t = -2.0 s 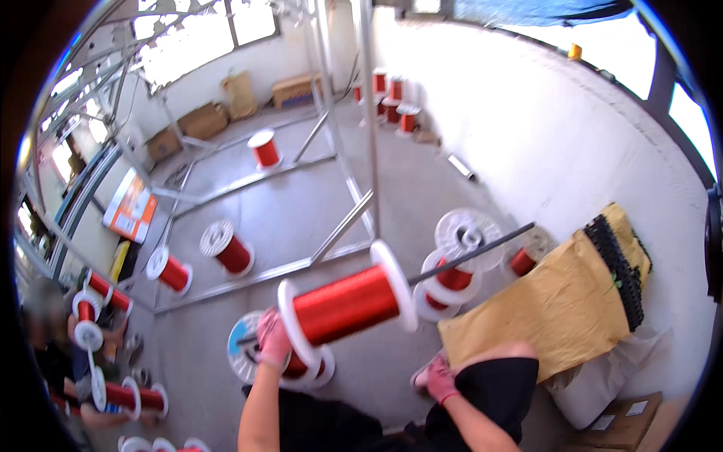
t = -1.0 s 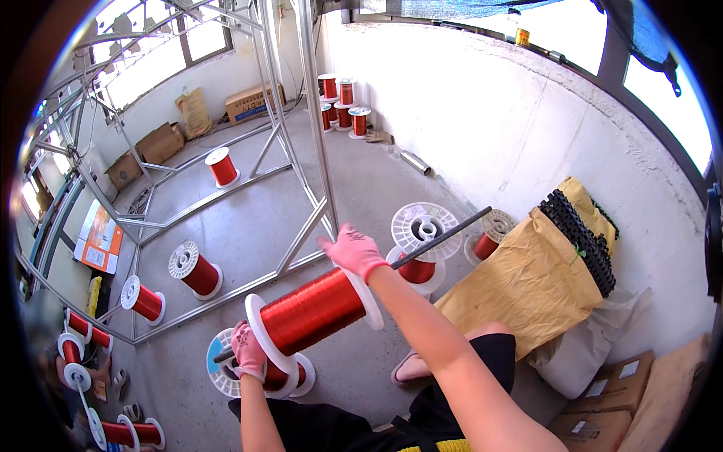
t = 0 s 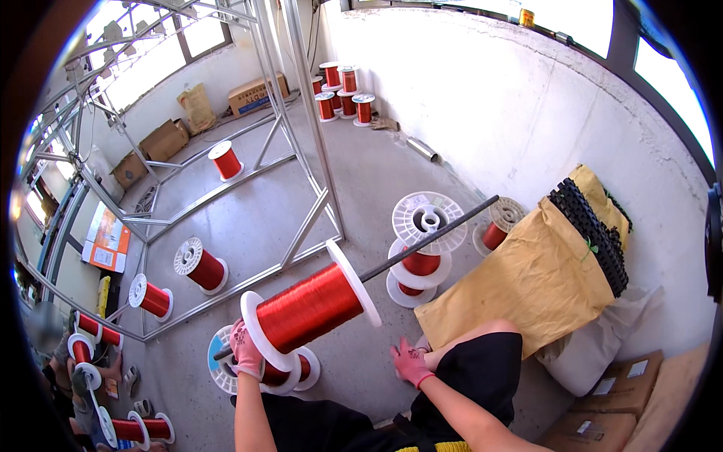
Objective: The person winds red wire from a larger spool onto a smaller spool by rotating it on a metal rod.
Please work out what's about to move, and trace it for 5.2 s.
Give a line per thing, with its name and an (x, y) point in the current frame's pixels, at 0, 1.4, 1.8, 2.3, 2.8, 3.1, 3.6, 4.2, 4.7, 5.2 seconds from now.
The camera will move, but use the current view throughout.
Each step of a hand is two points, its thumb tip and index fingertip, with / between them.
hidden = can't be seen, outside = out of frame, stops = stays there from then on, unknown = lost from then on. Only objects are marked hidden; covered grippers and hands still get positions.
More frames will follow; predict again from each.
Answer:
white spool of red wire: (310, 306) (320, 305) (310, 308) (321, 304) (324, 303) (317, 305) (327, 301) (317, 303) (312, 308) (345, 290)
left hand: (261, 329)/(257, 323) (262, 330)/(261, 328) (263, 328)/(261, 327) (263, 328)/(259, 327) (262, 330)/(261, 329) (267, 321)/(265, 329) (266, 324)/(266, 330) (264, 329)/(262, 328) (265, 327)/(265, 329) (263, 311)/(265, 323)
right hand: (394, 348)/(401, 339) (404, 343)/(412, 331) (367, 238)/(371, 235) (401, 351)/(408, 336) (411, 346)/(413, 332) (390, 254)/(390, 237) (397, 333)/(406, 311) (408, 343)/(417, 331) (331, 229)/(349, 222) (417, 339)/(421, 321)

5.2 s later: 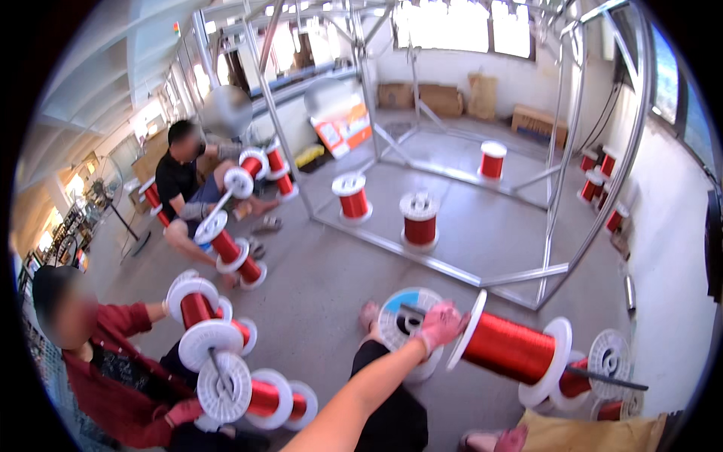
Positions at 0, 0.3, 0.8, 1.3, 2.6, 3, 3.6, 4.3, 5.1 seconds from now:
white spool of red wire: (509, 348) (511, 343) (515, 344) (515, 347) (505, 348) (496, 349) (502, 346) (496, 341) (512, 344)
left hand: (468, 310)/(453, 317) (469, 314)/(453, 323) (472, 312)/(456, 323) (472, 314)/(457, 324) (460, 316)/(449, 320) (457, 319)/(448, 320) (453, 319)/(447, 318) (449, 318)/(448, 314) (470, 313)/(454, 323)
right hand: (507, 429)/(523, 420) (517, 424)/(535, 416) (586, 370)/(590, 362) (560, 364)/(573, 354) (563, 312)/(571, 319) (506, 424)/(519, 416) (550, 405)/(556, 399) (510, 421)/(526, 412) (556, 354)/(562, 353)

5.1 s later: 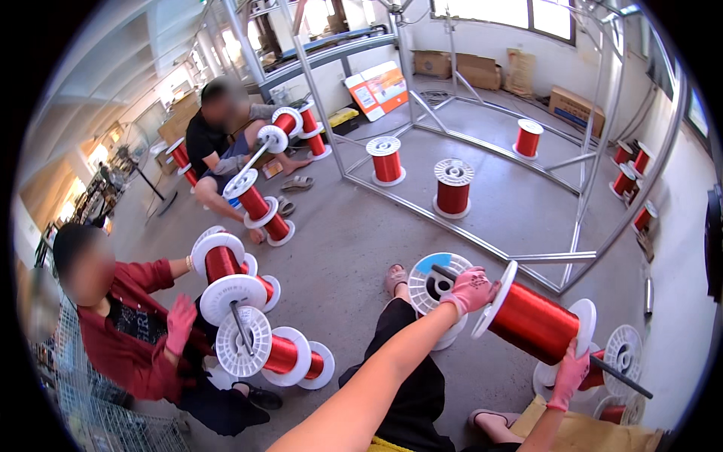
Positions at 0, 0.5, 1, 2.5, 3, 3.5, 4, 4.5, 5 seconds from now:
white spool of red wire: (534, 322) (546, 329) (556, 335) (557, 335) (555, 337) (555, 336) (555, 338) (544, 337) (535, 329)
right hand: (576, 339)/(581, 340) (592, 339)/(601, 340) (608, 306)/(611, 313) (627, 303)/(625, 303) (580, 378)/(591, 373) (561, 400)/(564, 398) (630, 361)/(630, 352) (577, 365)/(588, 362) (550, 412)/(556, 410)

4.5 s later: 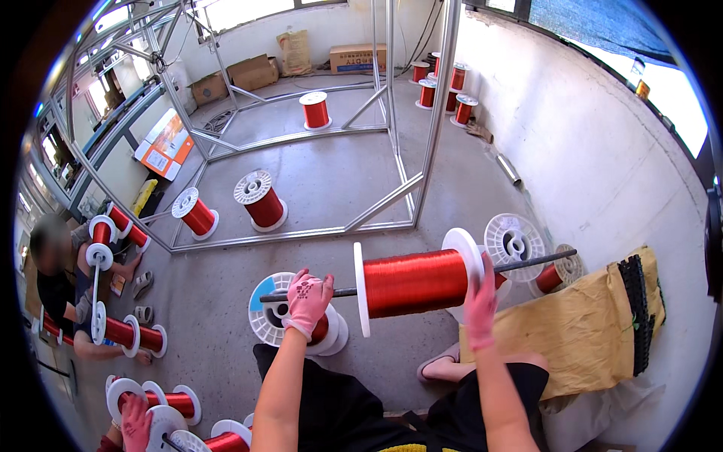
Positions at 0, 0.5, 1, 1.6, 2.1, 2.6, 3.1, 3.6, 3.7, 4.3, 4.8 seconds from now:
white spool of red wire: (415, 282) (408, 275) (414, 279) (429, 260) (424, 272) (413, 279) (401, 279) (398, 280) (404, 279) (406, 282) (388, 275)
right hand: (468, 283)/(478, 272) (482, 327)/(487, 320) (496, 256)/(499, 245) (475, 314)/(486, 304) (488, 320)/(495, 313) (461, 220)/(477, 216) (457, 343)/(471, 332) (463, 331)/(473, 320) (478, 312)/(487, 300) (463, 307)/(473, 294) (444, 341)/(456, 336)

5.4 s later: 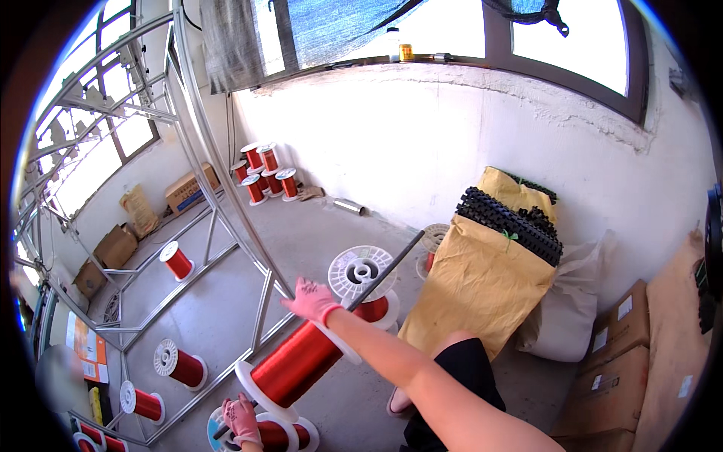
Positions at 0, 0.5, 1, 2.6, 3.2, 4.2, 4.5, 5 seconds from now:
right hand: (287, 296)/(302, 284) (373, 374)/(378, 361) (380, 350)/(382, 344) (385, 358)/(390, 349) (289, 299)/(302, 287) (390, 353)/(394, 342) (335, 293)/(341, 280) (360, 359)/(368, 343)

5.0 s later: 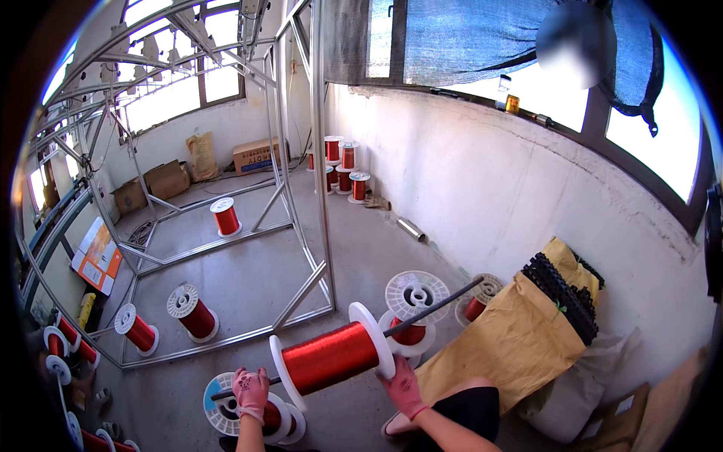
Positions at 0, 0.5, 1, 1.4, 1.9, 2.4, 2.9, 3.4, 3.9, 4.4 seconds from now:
right hand: (387, 374)/(399, 363) (404, 390)/(416, 377) (387, 303)/(400, 290) (373, 341)/(383, 327) (415, 384)/(424, 373) (403, 318)/(408, 306) (392, 383)/(403, 368) (410, 378)/(416, 368) (390, 304)/(400, 292) (396, 388)/(405, 371)

